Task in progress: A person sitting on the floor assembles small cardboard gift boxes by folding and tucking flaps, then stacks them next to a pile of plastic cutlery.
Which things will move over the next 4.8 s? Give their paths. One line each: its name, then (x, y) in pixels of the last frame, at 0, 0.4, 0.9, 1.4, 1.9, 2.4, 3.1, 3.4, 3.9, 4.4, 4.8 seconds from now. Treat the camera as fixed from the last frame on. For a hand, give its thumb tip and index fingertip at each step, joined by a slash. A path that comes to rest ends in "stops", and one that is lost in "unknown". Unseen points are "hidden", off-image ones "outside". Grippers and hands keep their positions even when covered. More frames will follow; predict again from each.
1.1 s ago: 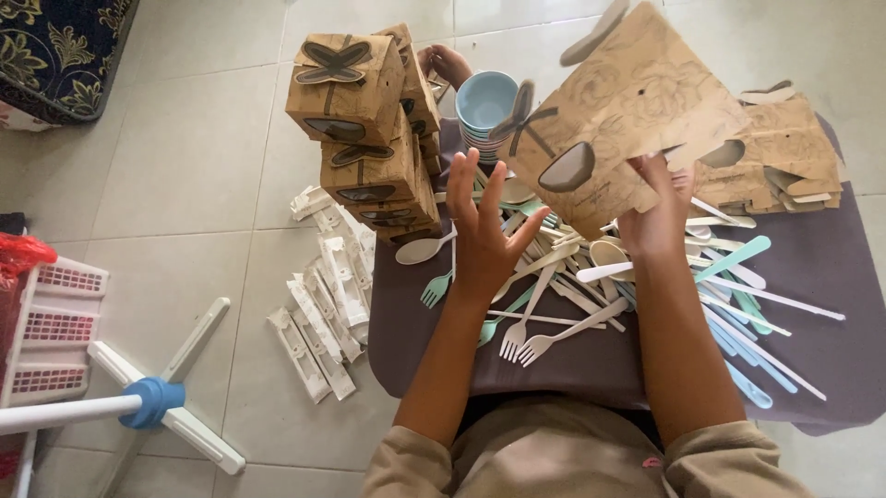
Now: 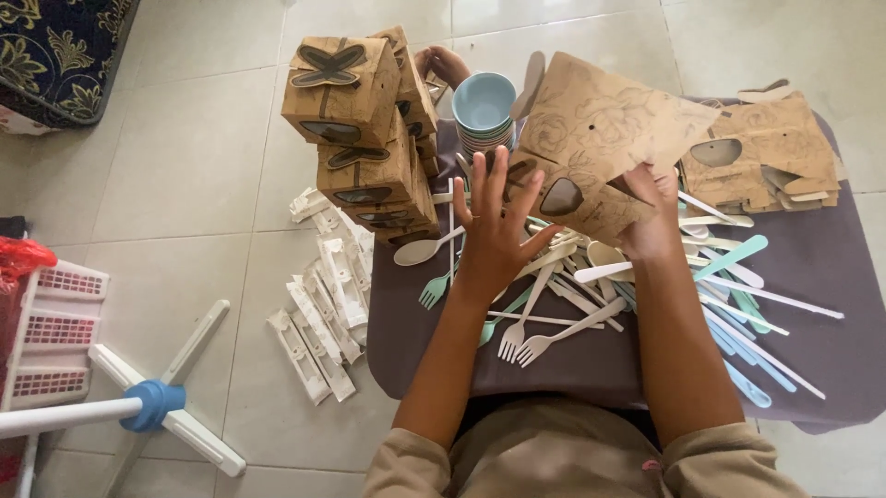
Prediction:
brown cardboard gift box: (606, 145) (596, 158) (595, 156) (602, 151) (607, 159) (615, 154) (561, 140) (558, 143) (574, 158) (594, 164) (566, 183)
left hand: (567, 223)/(540, 171) (580, 239)/(554, 178) (574, 243)/(531, 175) (566, 227)/(528, 186) (549, 214)/(483, 155) (552, 213)/(501, 157) (504, 197)/(495, 189) (495, 202)/(489, 198) (502, 205)/(491, 199) (528, 216)/(470, 172) (561, 228)/(488, 172)
right hand: (631, 163)/(630, 146) (619, 174)/(618, 156) (619, 167)/(617, 153) (635, 162)/(631, 140) (646, 153)/(649, 145) (655, 144)/(664, 149) (649, 158)/(634, 135) (583, 224)/(569, 154) (559, 250)/(561, 189) (567, 217)/(615, 183) (544, 236)/(600, 135)

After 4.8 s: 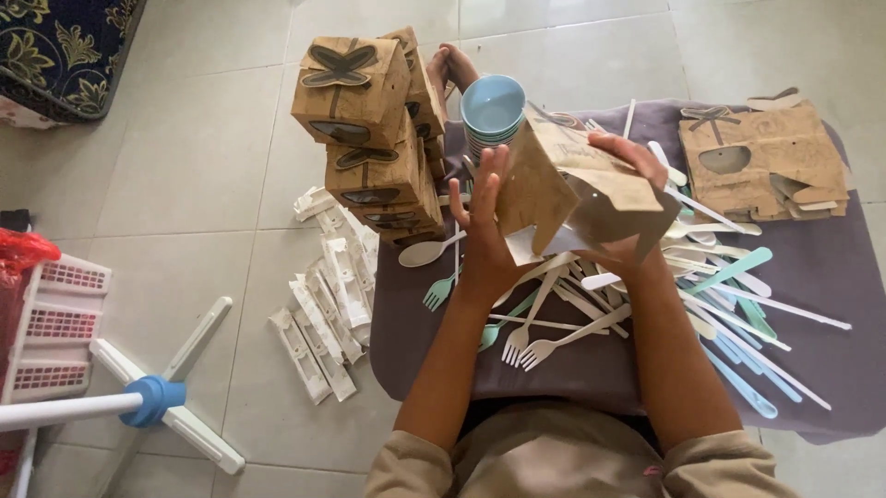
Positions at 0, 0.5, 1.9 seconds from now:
brown cardboard gift box: (579, 187) (583, 206) (543, 189)
left hand: (571, 232)/(500, 173) (566, 245)/(481, 157) (560, 224)/(476, 182)
right hand: (554, 240)/(615, 139) (581, 258)/(622, 131) (578, 249)/(594, 219)

